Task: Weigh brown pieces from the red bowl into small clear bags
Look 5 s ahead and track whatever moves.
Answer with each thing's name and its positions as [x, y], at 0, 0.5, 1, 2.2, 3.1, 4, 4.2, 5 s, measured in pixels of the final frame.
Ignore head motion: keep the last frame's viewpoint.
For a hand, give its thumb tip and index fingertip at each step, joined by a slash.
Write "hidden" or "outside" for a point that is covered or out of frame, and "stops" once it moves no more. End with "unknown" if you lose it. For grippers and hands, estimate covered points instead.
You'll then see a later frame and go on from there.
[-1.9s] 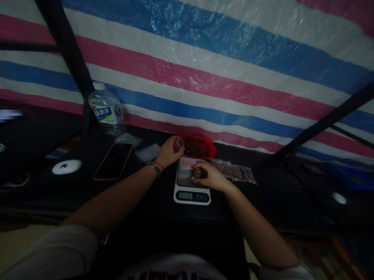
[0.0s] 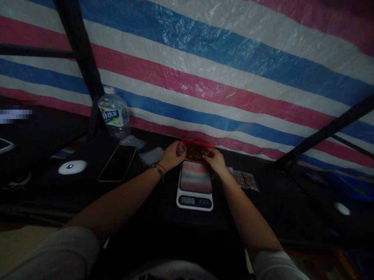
small clear cup: [207, 153] [209, 153] [204, 162] [198, 170] stops
right hand: [204, 156]/[205, 150] [205, 155]/[207, 149] [201, 166]/[201, 157] [181, 158]/[181, 154] [200, 176]/[198, 159] [193, 156]/[188, 154] [194, 154]/[190, 152] [198, 156]/[194, 154]

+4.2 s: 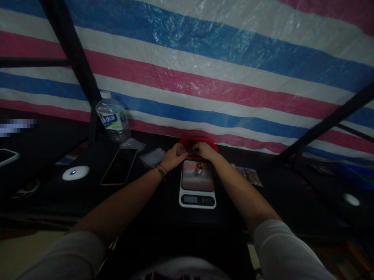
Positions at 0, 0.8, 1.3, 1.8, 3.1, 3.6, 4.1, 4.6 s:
small clear cup: [200, 167] [200, 167] [200, 167] [200, 167] [200, 167] [199, 168] [200, 153] [188, 152]
right hand: [194, 153]/[190, 151] [199, 154]/[195, 152] [201, 153]/[198, 150] [200, 167]/[197, 167] [210, 156]/[205, 154] [200, 176]/[196, 164] [197, 160]/[196, 148] [192, 155]/[188, 150]

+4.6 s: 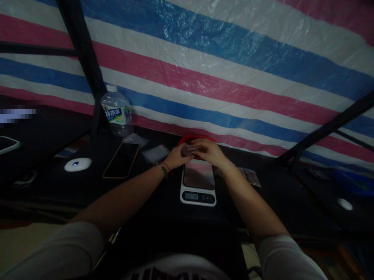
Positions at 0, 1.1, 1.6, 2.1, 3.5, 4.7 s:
small clear cup: [191, 149] [201, 163] stops
small clear zip bag: [185, 152] [184, 149] [189, 157] [207, 140] [215, 135] [217, 137]
left hand: [194, 157]/[191, 151] [190, 152]/[190, 144] [192, 151]/[195, 145] [208, 142]/[212, 139] [207, 130]/[203, 132] [208, 134]/[204, 135]
right hand: [194, 152]/[191, 148] [202, 168]/[198, 157] [194, 151]/[190, 148] [210, 137]/[209, 138] [216, 131]/[215, 133] [214, 133]/[213, 135]

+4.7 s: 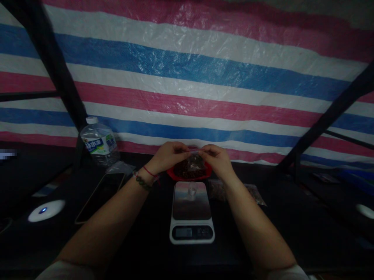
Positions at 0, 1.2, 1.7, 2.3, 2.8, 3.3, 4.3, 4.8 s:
small clear zip bag: [195, 161] [192, 163] [200, 162] [262, 200] [261, 208] [264, 212] stops
small clear zip bag: hidden hidden hidden hidden [148, 181] [153, 178] [191, 156] [186, 157]
left hand: [192, 155]/[190, 156] [190, 153]/[189, 155] [195, 153]/[192, 155] [193, 154]/[191, 156] [150, 177]/[148, 172] [157, 185]/[154, 169] [197, 168]/[200, 145] [191, 167]/[192, 151]
right hand: [198, 154]/[199, 155] [199, 155]/[200, 156] [202, 161]/[201, 153] [260, 190]/[257, 183] [250, 212]/[251, 198] [209, 175]/[207, 163] [190, 160]/[190, 160] [196, 153]/[192, 156]

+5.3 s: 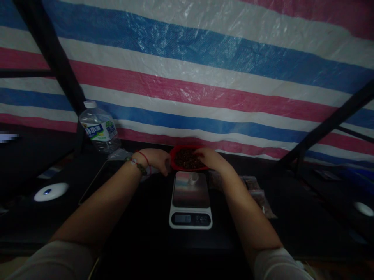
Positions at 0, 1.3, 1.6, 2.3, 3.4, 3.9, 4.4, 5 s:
small clear zip bag: [165, 170] [163, 180] stops
left hand: [168, 172]/[172, 166] [175, 147]/[173, 149] [176, 154]/[178, 153] [174, 152]/[176, 153] [175, 148]/[175, 149] [184, 159]/[189, 162] [183, 160]/[187, 162] [193, 185]/[196, 178]
right hand: [200, 158]/[192, 155] [206, 149]/[205, 148] [198, 151]/[195, 150] [206, 150]/[204, 149] [204, 151]/[199, 148] [195, 152]/[190, 153] [193, 166]/[188, 159] [188, 163]/[182, 161]

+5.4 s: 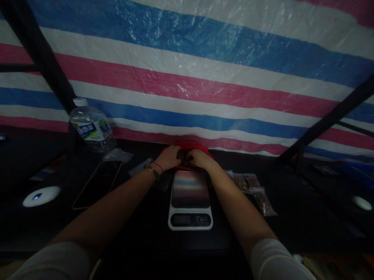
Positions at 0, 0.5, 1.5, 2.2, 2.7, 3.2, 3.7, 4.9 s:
right hand: [190, 161]/[187, 161] [187, 156]/[182, 150] [192, 162]/[189, 162] [185, 153]/[180, 150] [182, 165]/[178, 161] [188, 163]/[185, 163] [187, 154]/[181, 152] [189, 153]/[184, 152]

